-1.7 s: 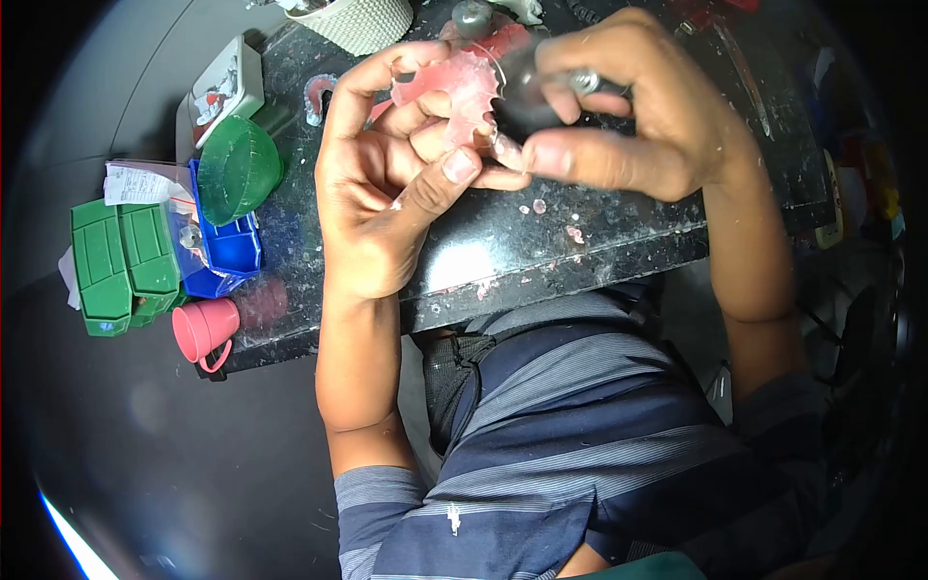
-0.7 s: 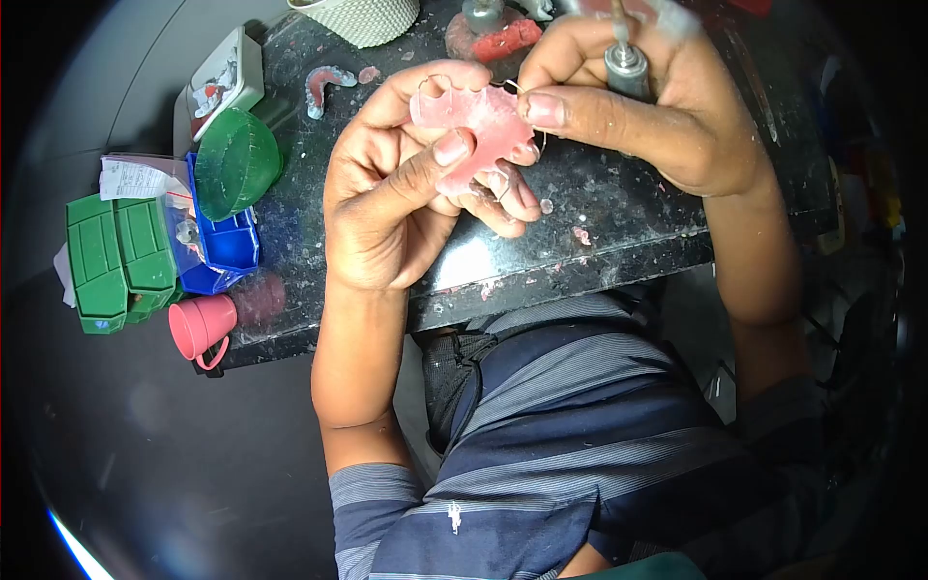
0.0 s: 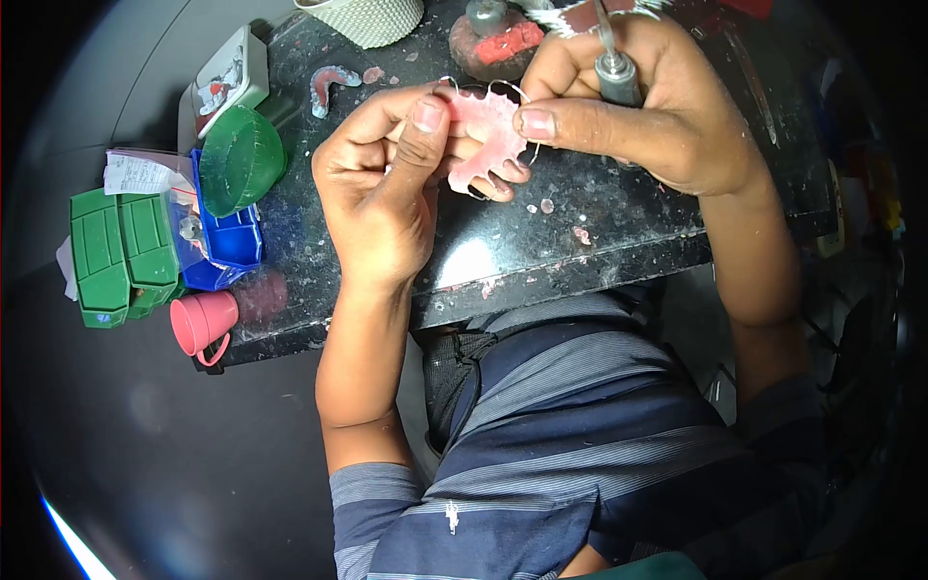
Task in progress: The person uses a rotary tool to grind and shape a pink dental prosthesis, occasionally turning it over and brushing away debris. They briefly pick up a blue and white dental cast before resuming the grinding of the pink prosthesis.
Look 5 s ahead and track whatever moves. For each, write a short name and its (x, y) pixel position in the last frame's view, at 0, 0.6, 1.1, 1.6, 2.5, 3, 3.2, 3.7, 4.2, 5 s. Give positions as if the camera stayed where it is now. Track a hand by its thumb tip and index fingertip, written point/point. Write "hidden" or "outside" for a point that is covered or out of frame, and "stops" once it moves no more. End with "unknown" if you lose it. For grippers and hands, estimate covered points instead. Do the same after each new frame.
handheld rotary tool with sanding strip: (616, 72) (585, 123) (564, 121) (561, 113) (556, 116) (572, 53) (568, 46) (560, 53) (562, 88) (551, 103)
wide pink dental plate with wire: (487, 133) (486, 138) (488, 140) (499, 129) (499, 123) (534, 170) (568, 186) stops
narrow U-shaped pink dental plate: hidden hidden hidden hidden hidden (476, 99) (476, 99) (465, 103) (479, 103) (490, 127)
left hand: (428, 108)/(462, 100) (430, 109)/(443, 94) (446, 109)/(452, 92) (450, 110)/(450, 103) (437, 103)/(451, 92) (513, 154)/(505, 149) (458, 112)/(446, 99) (462, 110)/(447, 97) (465, 103)/(476, 65) (463, 119)/(507, 78)
right hand: (542, 126)/(547, 123) (525, 223)/(555, 149) (515, 198)/(578, 140) (515, 175)/(570, 121) (531, 156)/(573, 126) (560, 83)/(551, 62) (552, 77)/(563, 78) (538, 76)/(552, 63) (521, 154)/(586, 110) (523, 175)/(559, 121)

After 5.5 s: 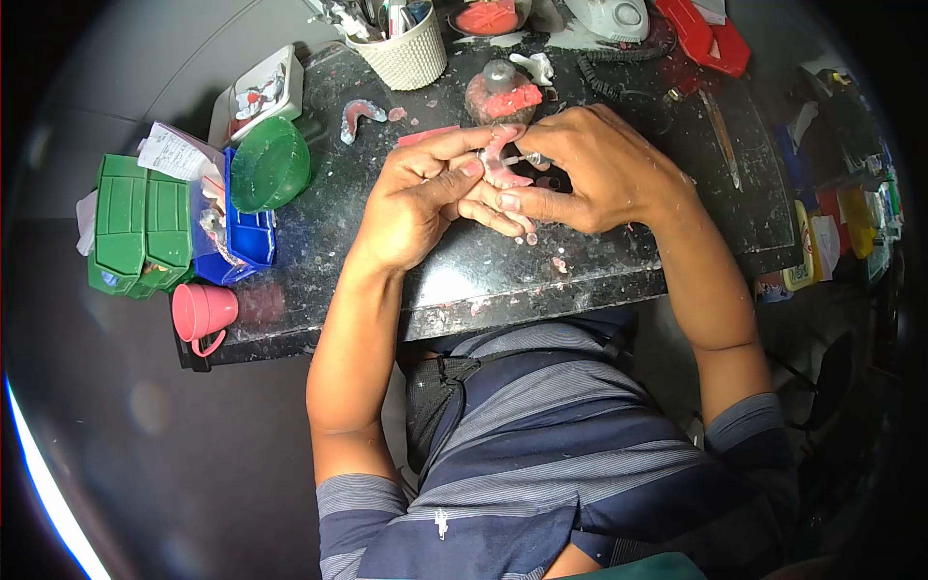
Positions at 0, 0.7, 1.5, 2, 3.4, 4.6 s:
handheld rotary tool with sanding strip: (535, 158) (532, 161) (540, 168) (539, 170) (558, 186) (553, 179)
narrow U-shaped pink dental plate: (494, 164) (495, 165) (505, 182) (504, 182) (490, 171) (492, 173)
left hand: (477, 160)/(512, 132) (444, 151)/(509, 132) (494, 167)/(519, 146) (491, 166)/(519, 150) (480, 157)/(505, 143) (487, 155)/(512, 146)
right hand: (516, 202)/(516, 165) (517, 199)/(536, 166) (513, 219)/(563, 179) (504, 228)/(543, 178) (526, 222)/(565, 181) (529, 208)/(548, 166)

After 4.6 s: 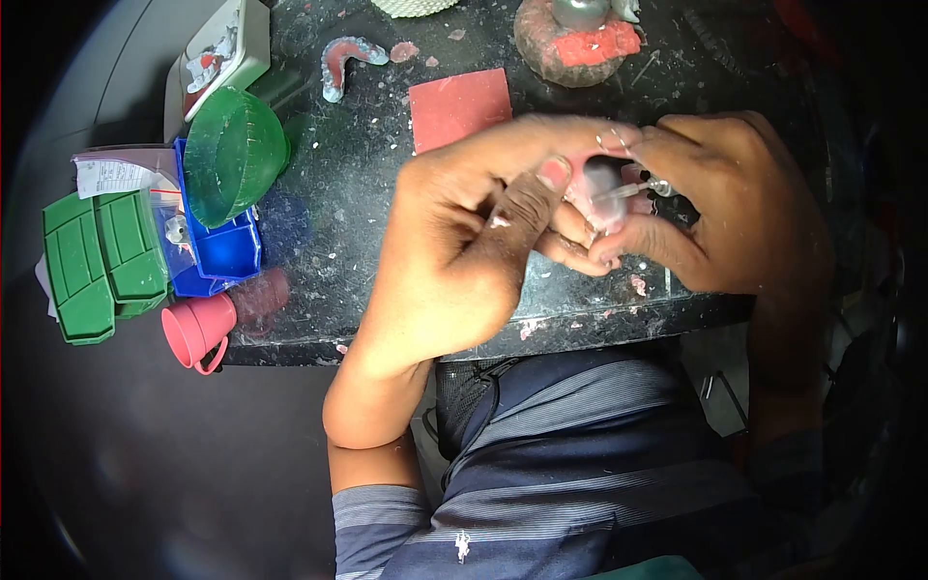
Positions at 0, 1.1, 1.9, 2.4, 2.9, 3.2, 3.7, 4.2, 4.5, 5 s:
handheld rotary tool with sanding strip: (660, 186) (661, 200) (678, 204) (713, 140) (706, 147) (702, 149) (703, 150) (703, 153) (698, 159) (704, 161)
narrow U-shaped pink dental plate: (583, 188) (577, 180) (558, 137) (579, 117) (581, 145) stops
blue and pink horseshoe dental cast: (344, 49) (344, 49) (344, 49) (344, 49) (344, 49) (344, 49) (344, 49) (344, 49) (353, 49) (367, 41)
left hand: (577, 156)/(616, 136) (565, 155)/(605, 135) (540, 130)/(555, 71) (397, 78)/(361, 57) (413, 60)/(332, 58) (414, 60)/(335, 56) (411, 57)/(337, 57) (410, 65)/(337, 58) (390, 52)/(335, 46) (396, 59)/(351, 50)
right hand: (620, 226)/(652, 161) (623, 241)/(652, 178) (608, 198)/(636, 187) (646, 137)/(651, 138) (664, 157)/(656, 136) (660, 159)/(660, 134) (663, 157)/(667, 138) stops

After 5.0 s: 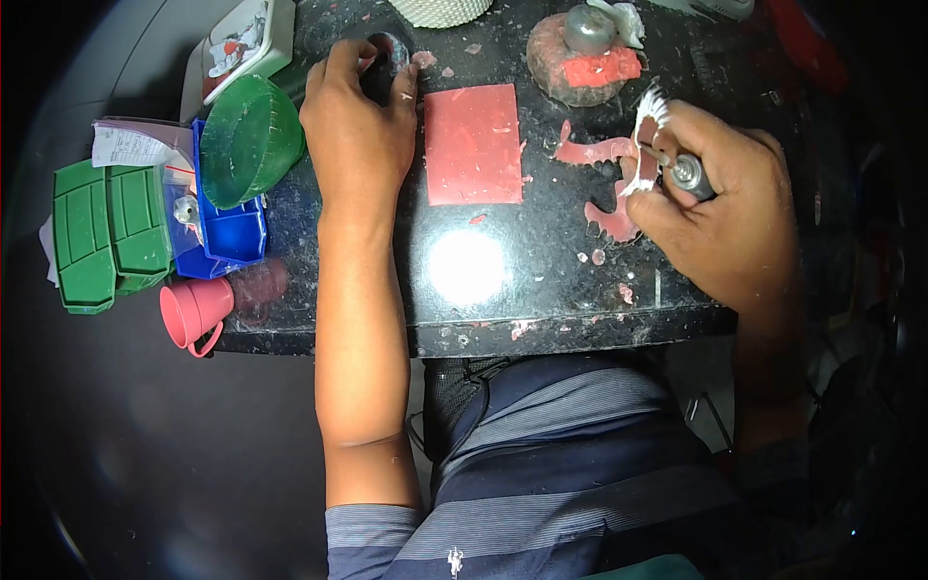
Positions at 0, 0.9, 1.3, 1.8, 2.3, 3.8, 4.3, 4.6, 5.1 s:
handheld rotary tool with sanding strip: (689, 174) (683, 174) (680, 175) (682, 176) (678, 179) (675, 179) (671, 180) (662, 185) (668, 190)
blue and pink horseshoe dental cast: (390, 46) (393, 48) (393, 49) (393, 47) (391, 46) (469, 20) (474, 21) (461, 25) (485, 45)
left hand: (416, 66)/(375, 53) (414, 66)/(382, 47) (408, 67)/(382, 43) (419, 63)/(384, 45) (416, 62)/(382, 44) (503, 118)/(320, 63) (507, 113)/(336, 61) (506, 117)/(293, 79) (492, 123)/(266, 66)
right hand: (650, 174)/(656, 154) (648, 183)/(648, 153) (647, 185)/(645, 154) (649, 183)/(650, 154) (646, 183)/(646, 154) (643, 182)/(640, 152) (645, 176)/(646, 155) (645, 179)/(646, 167) (622, 206)/(637, 176)

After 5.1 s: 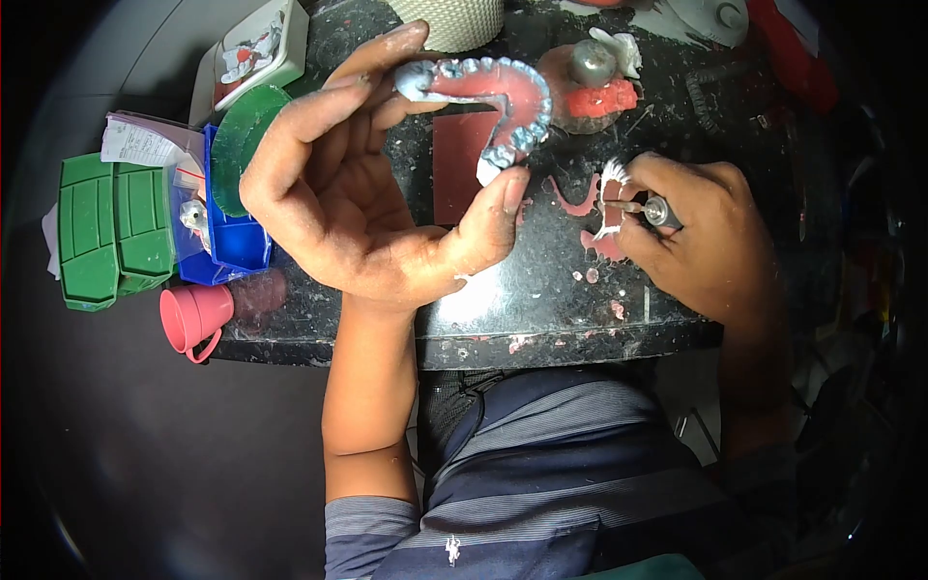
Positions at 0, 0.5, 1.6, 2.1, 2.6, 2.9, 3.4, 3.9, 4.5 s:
handheld rotary tool with sanding strip: (658, 212) (708, 281) (685, 345) (674, 337) (674, 349) (672, 344) (672, 337) (655, 318) (678, 157)
blue and pink horseshoe dental cast: (516, 87) (584, 209) (592, 248) (598, 247) (599, 248) (599, 252) (601, 249) (596, 230) (508, 131)
left hand: (510, 152)/(319, 82) (503, 215)/(460, 18) (469, 342)/(429, 14) (543, 279)/(500, 35) (549, 259)/(538, 58) (557, 258)/(542, 60) (555, 256)/(549, 70) (572, 247)/(552, 84) (391, 124)/(417, 33)
right hand: (616, 227)/(630, 199) (610, 226)/(631, 195) (618, 297)/(612, 274) (614, 306)/(613, 277) (610, 311)/(608, 279) (606, 315)/(607, 276) (612, 309)/(612, 279) (618, 288)/(628, 255) (659, 163)/(682, 158)

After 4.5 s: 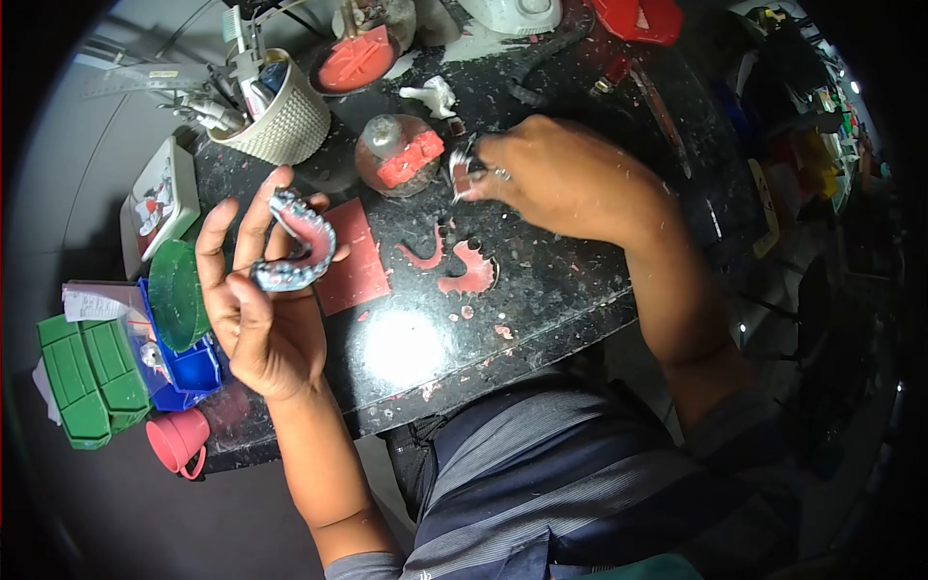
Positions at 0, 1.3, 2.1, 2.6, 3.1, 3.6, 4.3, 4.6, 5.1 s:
handheld rotary tool with sanding strip: (499, 175) (493, 193) (485, 208) (470, 230) (462, 236) (462, 238) (464, 247) (466, 252) (457, 250)
narrow U-shaped pink dental plate: (425, 261) (425, 261) (429, 232) (401, 248) (423, 264) stops
blue and pink horseshoe dental cast: (313, 244) (251, 232) stops
left hand: (225, 284)/(232, 196) (427, 269)/(395, 233) (395, 248)/(300, 203) (363, 247)/(378, 239) (378, 256)/(397, 247) (379, 252)/(403, 240) (379, 254)/(403, 242) unknown
right hand: (479, 192)/(507, 172) (501, 214)/(491, 190) (440, 264)/(454, 233) (442, 292)/(462, 233) (449, 310)/(457, 233) (445, 313)/(448, 239) (448, 313)/(459, 241) (447, 320)/(451, 246) (446, 316)/(450, 238)

